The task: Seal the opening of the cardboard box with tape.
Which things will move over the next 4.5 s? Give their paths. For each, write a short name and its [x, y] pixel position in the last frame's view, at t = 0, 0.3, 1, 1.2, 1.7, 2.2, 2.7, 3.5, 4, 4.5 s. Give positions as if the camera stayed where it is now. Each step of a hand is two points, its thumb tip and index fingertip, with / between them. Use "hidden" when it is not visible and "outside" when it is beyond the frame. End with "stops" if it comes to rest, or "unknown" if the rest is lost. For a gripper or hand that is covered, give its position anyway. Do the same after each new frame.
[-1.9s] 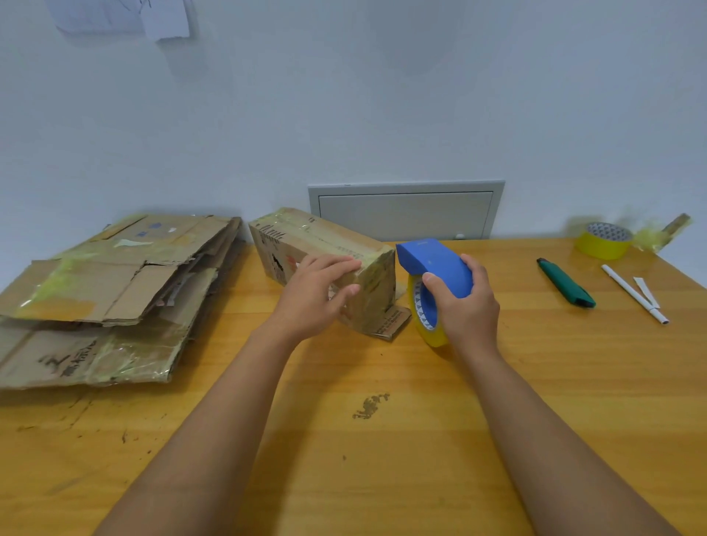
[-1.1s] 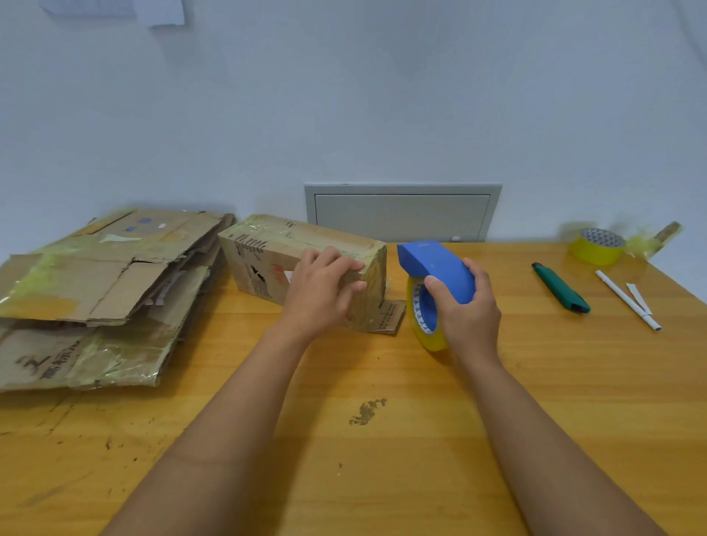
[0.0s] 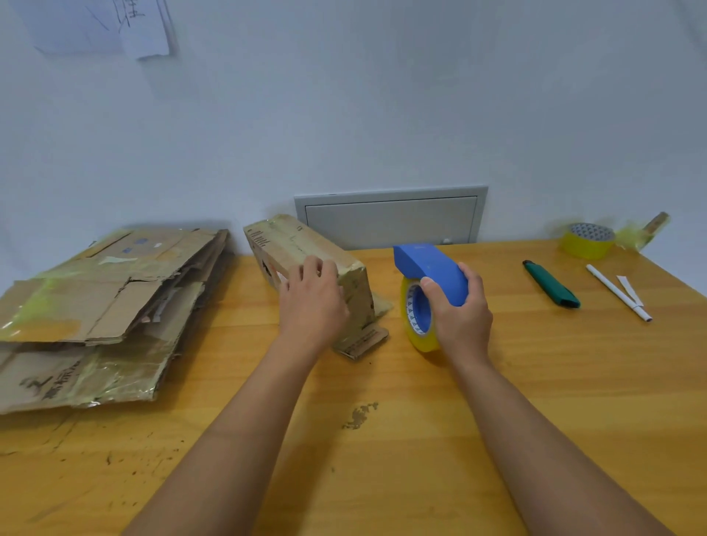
long narrow cardboard box: [312, 279] [316, 277] [316, 278] [317, 281] [328, 281] [337, 257] [350, 279] [355, 282] [433, 205] [496, 266]
blue tape dispenser with yellow tape roll: [429, 293] [420, 293] [419, 295] [420, 295] [446, 279] [478, 351] [477, 361] stops
left hand: [340, 285]/[329, 275] [354, 285]/[333, 277] [338, 277]/[333, 250] [330, 285]/[344, 254] [312, 293]/[304, 264] [305, 293]/[277, 278] [324, 322]/[302, 317] [340, 307]/[326, 286] [421, 246]/[417, 230] [508, 287]/[493, 271]
right hand: [428, 279]/[459, 263] [413, 285]/[449, 264] [412, 285]/[448, 263] [411, 288]/[447, 266] [450, 277]/[467, 252] [435, 375]/[453, 327] [358, 306]/[371, 287] [370, 301]/[381, 273] [456, 237]/[463, 210] [528, 284]/[540, 267]

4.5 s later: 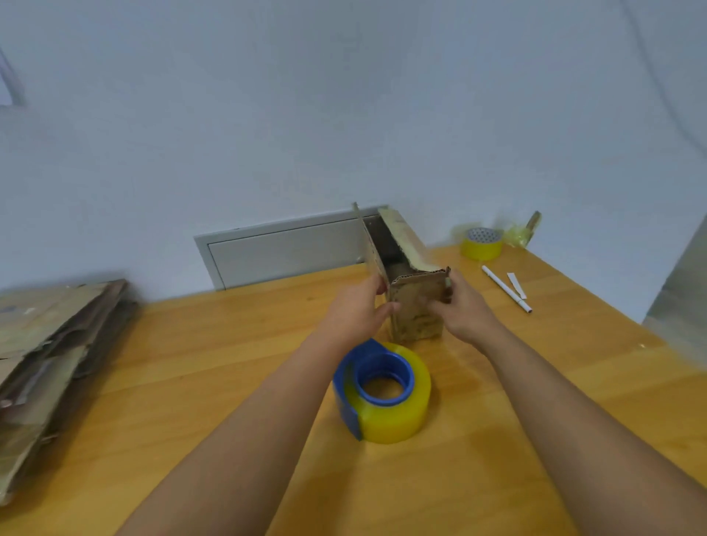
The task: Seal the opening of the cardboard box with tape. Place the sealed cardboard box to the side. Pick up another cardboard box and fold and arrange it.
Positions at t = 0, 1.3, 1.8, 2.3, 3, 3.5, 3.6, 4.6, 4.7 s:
long narrow cardboard box: [405, 279] [414, 262] stops
cardboard box with blue print and orange patch: [33, 329] [33, 329] [33, 329] [33, 329] [52, 341] [176, 274] [198, 283] [224, 305] [225, 304]
left hand: [399, 303]/[387, 288] [405, 318]/[402, 282] [191, 354]/[176, 309] outside outside/[1, 381] outside outside [128, 284]/[72, 242] [128, 277]/[97, 246]
right hand: [418, 297]/[427, 279] [432, 325]/[423, 294] [226, 344]/[224, 297] [38, 414]/[39, 360] [106, 390]/[99, 335] [206, 297]/[230, 230] [221, 281]/[262, 217] [212, 270]/[257, 217] [210, 271]/[255, 215]

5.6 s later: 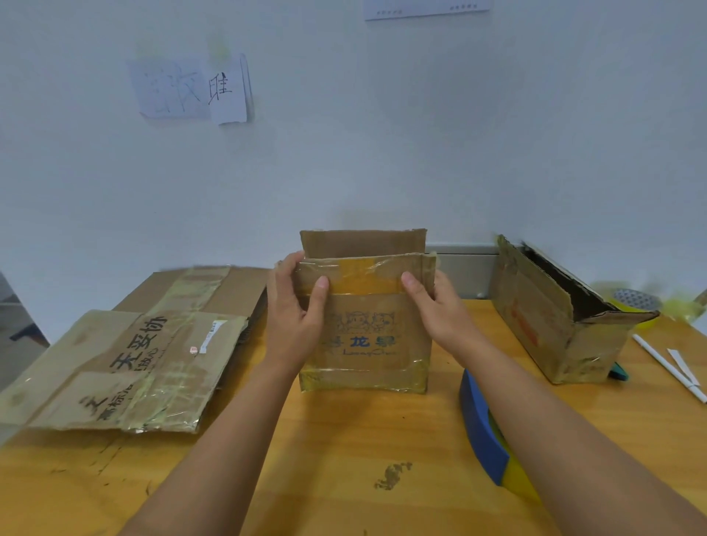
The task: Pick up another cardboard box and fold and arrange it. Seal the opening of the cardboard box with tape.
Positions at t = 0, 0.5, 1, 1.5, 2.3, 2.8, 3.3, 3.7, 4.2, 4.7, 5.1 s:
blue tape dispenser with yellow tape roll: [492, 437] [492, 437] [492, 437] [492, 437] [492, 437] [492, 437] [521, 452] [538, 452] [551, 391] [397, 296] [390, 309]
cardboard box with blue print and orange patch: [363, 314] [364, 317] [363, 322] [361, 327] [377, 340] [376, 341] [381, 339] [386, 351] [383, 353] [383, 378] [381, 380]
left hand: [323, 279]/[305, 249] [325, 280]/[308, 240] [336, 264]/[336, 249] [352, 302]/[333, 269] [369, 311]/[345, 287] [370, 327]/[353, 290] [374, 320]/[352, 301] [378, 330]/[355, 305] [376, 329]/[356, 300] [371, 351]/[360, 309] [367, 354]/[345, 309]
right hand: [402, 272]/[394, 272] [406, 279]/[440, 250] [404, 277]/[434, 246] [388, 296]/[402, 269] [399, 306]/[414, 286] [398, 317]/[419, 288] [469, 393]/[502, 375] [483, 432]/[504, 377] [491, 379]/[506, 338] [394, 303]/[394, 266] [384, 312]/[390, 279]

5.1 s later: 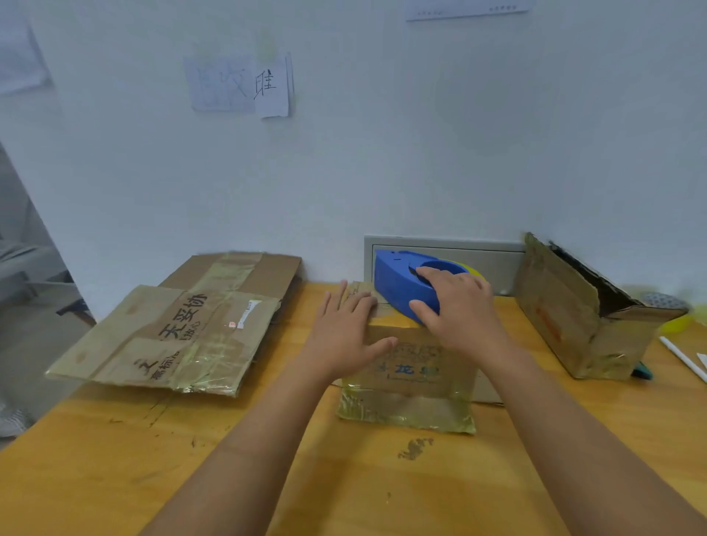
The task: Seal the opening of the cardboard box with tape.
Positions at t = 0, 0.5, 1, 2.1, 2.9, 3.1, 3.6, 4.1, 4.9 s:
blue tape dispenser with yellow tape roll: [425, 287] [413, 252] [420, 264] [420, 268] [417, 262] [418, 257] [429, 267] [418, 269] [411, 273]
left hand: [396, 335]/[375, 294] [397, 336]/[376, 299] [399, 335]/[376, 298] [348, 250]/[375, 279] [349, 257]/[351, 258] [347, 262]/[350, 260] [333, 283]/[336, 283] [339, 294]/[340, 300] [349, 306]/[354, 317]
right hand: [414, 296]/[420, 266] [426, 251]/[423, 231] [426, 262]/[439, 227] [448, 242]/[443, 226] [431, 231]/[425, 213] [428, 227]/[418, 207] [430, 232]/[422, 219] [417, 232]/[411, 222] [412, 235]/[408, 224]

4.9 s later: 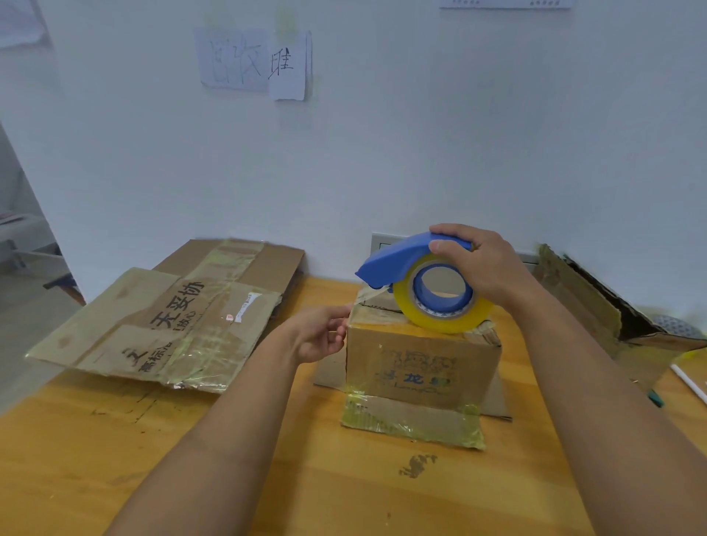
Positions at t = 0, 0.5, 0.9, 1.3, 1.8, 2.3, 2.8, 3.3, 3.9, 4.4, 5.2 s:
blue tape dispenser with yellow tape roll: [432, 283] [433, 283] [422, 279] [423, 279] [458, 282] [474, 288] [470, 289] [510, 296] [506, 308] [499, 313] [524, 342]
cardboard box with blue print and orange patch: [420, 367] [417, 370] [411, 365] [408, 364] [413, 362] [419, 361] [419, 362] [420, 361] [420, 355] [415, 350] [415, 346]
left hand: [355, 308]/[360, 321] [369, 299]/[375, 290] [373, 306]/[351, 273] [369, 304]/[363, 267] [366, 306]/[365, 278] [371, 305]/[378, 291] [426, 330]/[401, 308] [424, 335]/[401, 298] [451, 349]/[426, 299] [445, 349]/[431, 305] [463, 354]/[451, 314]
right hand: [432, 240]/[428, 228] [435, 239]/[430, 227] [423, 236]/[425, 222] [430, 232]/[424, 224] [453, 238]/[445, 231] [465, 246]/[457, 236] [465, 247]/[456, 239] [501, 253]/[491, 244] [508, 265]/[501, 254] [509, 273]/[503, 259] [533, 315]/[531, 288]

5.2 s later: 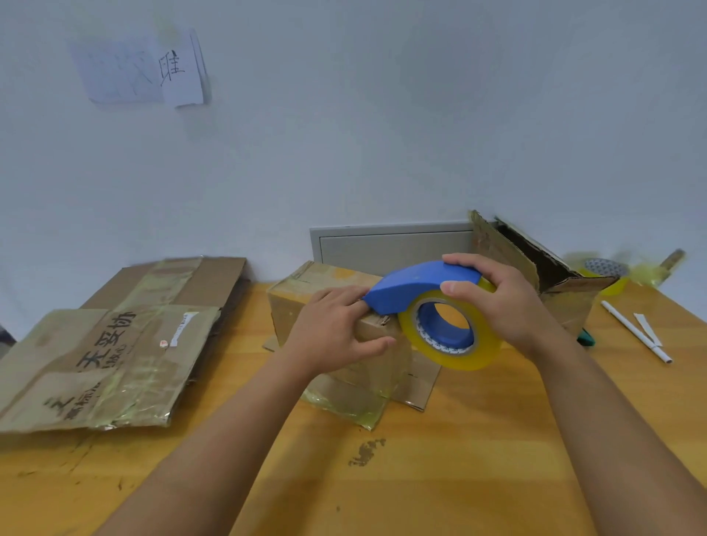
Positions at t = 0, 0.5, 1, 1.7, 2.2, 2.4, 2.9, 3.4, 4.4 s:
blue tape dispenser with yellow tape roll: [440, 313] [469, 333] [455, 355] [510, 409] [482, 385] [470, 369] [464, 369] [485, 379] [464, 344]
cardboard box with blue print and orange patch: [341, 337] [345, 337] [346, 334] [353, 336] [346, 332] [346, 332] [345, 334] [345, 333] [352, 325]
left hand: [391, 335]/[382, 297] [390, 336]/[385, 300] [388, 334]/[393, 299] [386, 330]/[406, 308] [407, 321]/[402, 313] [409, 322]/[403, 304] [408, 321]/[405, 302] [402, 323]/[402, 294] [359, 348]/[352, 298]
right hand: [443, 285]/[440, 259] [491, 313]/[481, 277] [471, 346]/[471, 302] [514, 400]/[511, 344] [470, 355]/[464, 316] [448, 334]/[449, 303] [441, 329]/[447, 310] [473, 344]/[494, 316] [461, 325]/[492, 303]

